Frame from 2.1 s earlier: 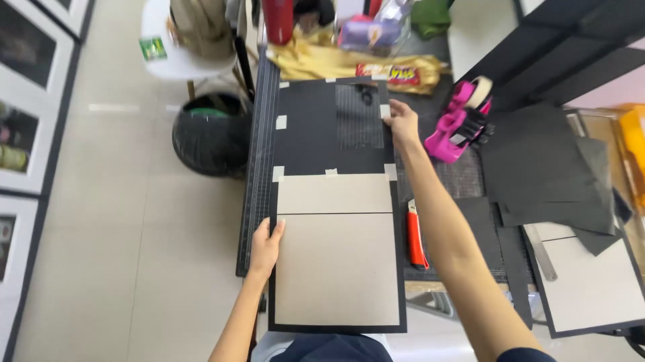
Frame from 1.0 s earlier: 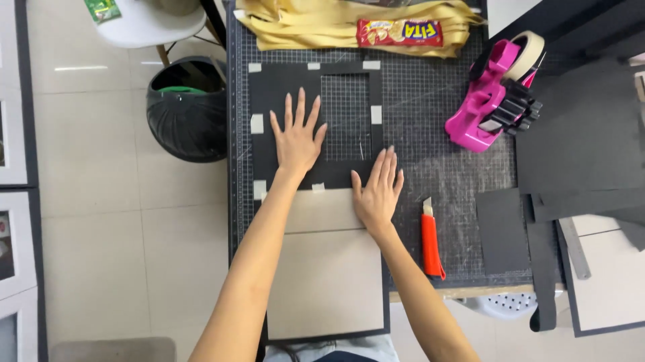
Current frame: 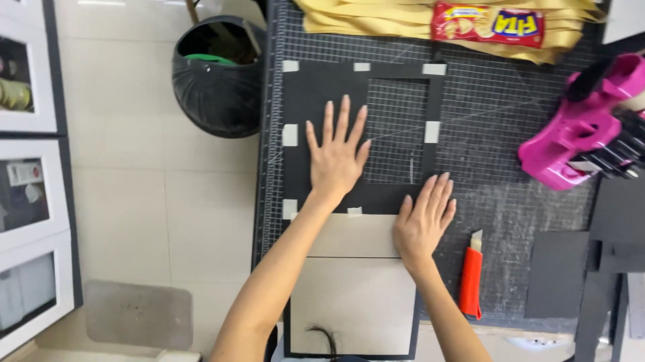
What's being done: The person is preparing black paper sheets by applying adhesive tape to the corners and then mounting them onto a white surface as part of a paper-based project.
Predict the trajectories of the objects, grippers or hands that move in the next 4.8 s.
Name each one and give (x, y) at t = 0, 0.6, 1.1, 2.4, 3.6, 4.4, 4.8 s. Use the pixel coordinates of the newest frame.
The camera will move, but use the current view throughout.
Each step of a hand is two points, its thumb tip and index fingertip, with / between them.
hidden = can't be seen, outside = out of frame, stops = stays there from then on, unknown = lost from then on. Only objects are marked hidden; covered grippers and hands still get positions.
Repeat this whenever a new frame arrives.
left hand: (370, 142)/(368, 108) (370, 141)/(369, 108) (371, 139)/(366, 107) (423, 216)/(432, 182) unknown
right hand: (409, 198)/(432, 178) (410, 197)/(436, 180) (462, 216)/(473, 200) (434, 198)/(433, 202) (424, 222)/(431, 223) (440, 216)/(437, 217) (425, 212)/(425, 218)

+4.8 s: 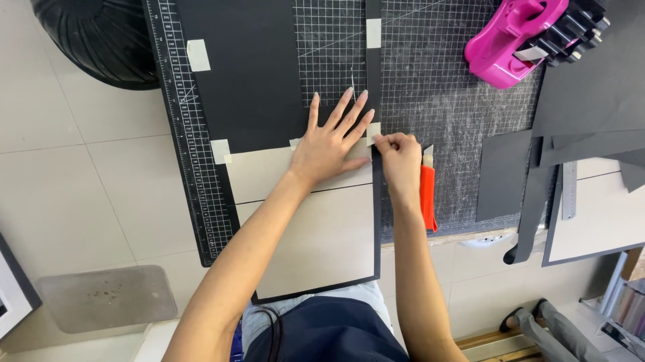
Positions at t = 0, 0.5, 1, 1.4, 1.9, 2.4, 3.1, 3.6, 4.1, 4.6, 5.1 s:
piece of masking tape: (373, 133) (375, 129) (401, 126) (513, 91) (616, 66) (623, 47) (607, 48) stops
small piece of masking tape: (294, 143) (294, 143) (294, 143) (294, 143) (294, 143) (294, 143) (294, 143) (294, 143) (294, 141) (291, 145) (427, 128)
left hand: (371, 160)/(376, 113) (372, 161)/(375, 111) (372, 160)/(372, 110) (375, 160)/(377, 111) (377, 159)/(380, 110) (379, 159)/(381, 108) (300, 165)/(302, 158) (292, 161)/(280, 132) stops
right hand: (378, 135)/(378, 142) (380, 136)/(376, 142) (411, 128)/(411, 134) (517, 93)/(516, 101) (604, 59)/(621, 71) (613, 36)/outside (309, 138)/(312, 125) (299, 140)/(301, 138) (301, 131)/(305, 136) (302, 137)/(306, 145) (438, 123)/(441, 128)

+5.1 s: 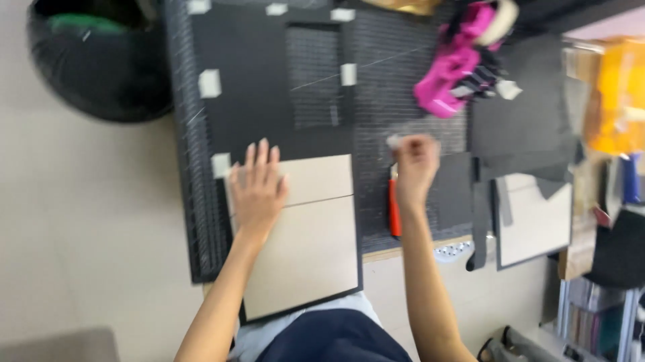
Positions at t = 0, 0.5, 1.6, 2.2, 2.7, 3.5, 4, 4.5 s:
small piece of masking tape: (394, 142) (487, 92) (487, 102) stops
piece of masking tape: (222, 165) (222, 165) (222, 165) (222, 165) (218, 173) (224, 176) (287, 160) (471, 115)
left hand: (282, 178)/(278, 149) (286, 176)/(280, 150) (278, 186)/(279, 189) (269, 187)/(272, 193) (269, 186)/(272, 191) (268, 183)/(271, 188) (281, 186)/(282, 171) (283, 187)/(284, 166)
right hand: (401, 141)/(404, 144) (490, 96)/(508, 101) (213, 160)/(215, 156) (211, 160)/(217, 160) (211, 162)/(215, 159) (226, 170)/(231, 171) (288, 148)/(291, 139) (472, 110)/(491, 117)

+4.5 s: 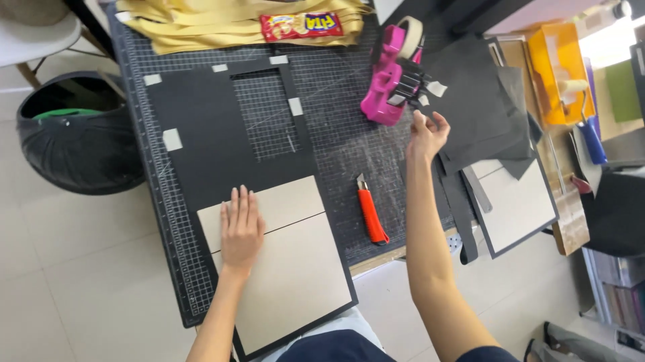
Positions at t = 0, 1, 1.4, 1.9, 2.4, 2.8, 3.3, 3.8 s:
piece of masking tape: (417, 116) (401, 123) stops
piece of masking tape: (172, 140) (172, 140) (172, 140) (174, 144) (183, 149) (271, 145) (387, 131) (388, 128)
right hand: (417, 111)/(436, 113) (375, 124)/(394, 118) (168, 136)/(161, 128) (167, 135)/(175, 136) (186, 151)/(195, 148) (270, 146)/(273, 143) (385, 129)/(404, 132) (386, 123)/(410, 138)

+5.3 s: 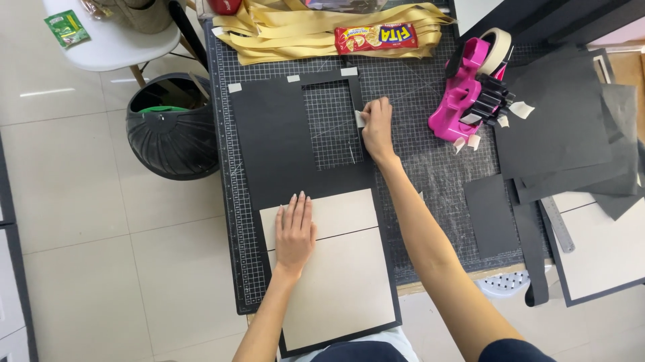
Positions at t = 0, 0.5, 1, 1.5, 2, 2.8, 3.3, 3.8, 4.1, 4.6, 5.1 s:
black paper cover with window and beige panels: (315, 199) (315, 199) (315, 199) (315, 199) (315, 199) (317, 205) (302, 238) (273, 287) (266, 303) (263, 308) (264, 312)
piece of masking tape: (360, 119) (364, 128) (440, 158) (441, 137) stops
piece of masking tape: (235, 87) (235, 87) (235, 87) (235, 87) (235, 87) (235, 87) (265, 130) (268, 144) (277, 135) stops
left hand: (309, 220)/(311, 200) (308, 219)/(310, 200) (308, 219)/(311, 200) (307, 219)/(311, 200) (309, 221)/(310, 200) (299, 214)/(295, 195) (256, 161)/(253, 156) (249, 183)/(249, 181) (253, 184)/(252, 183) (254, 186)/(251, 185) (256, 189)/(253, 188)
right hand: (365, 111)/(366, 114) (369, 129)/(371, 132) (440, 157)/(447, 160) (448, 132)/(452, 150) (356, 113)/(361, 111) (365, 67)/(371, 60) (328, 143)/(323, 122) (211, 190)/(212, 173) (244, 177)/(238, 167) (213, 186)/(215, 183) (218, 185)/(219, 185)

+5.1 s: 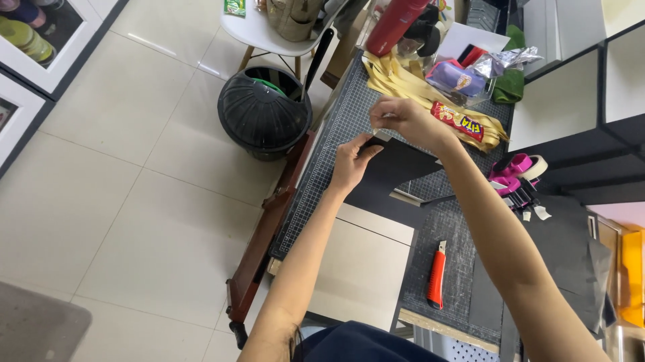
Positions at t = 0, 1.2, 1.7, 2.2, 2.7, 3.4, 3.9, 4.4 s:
black paper cover with window and beige panels: (368, 216) (369, 217) (369, 215) (368, 212) (371, 211) (377, 211) (382, 212) (378, 227)
piece of masking tape: (382, 136) (380, 132) (384, 128) (385, 124) (386, 122) (384, 120) (375, 85) (497, 212)
left hand: (382, 146)/(380, 144) (387, 140)/(384, 140) (386, 138)/(385, 139) (387, 140)/(385, 141) (389, 139)/(387, 141) (389, 139)/(387, 140) (388, 147)/(384, 148) (352, 211)/(361, 214)
right hand: (372, 126)/(372, 126) (374, 125)/(373, 136) (379, 131)/(389, 124) (388, 120)/(389, 119) (389, 118)/(386, 118) (391, 113)/(383, 116) (388, 78)/(389, 86) (500, 201)/(496, 201)

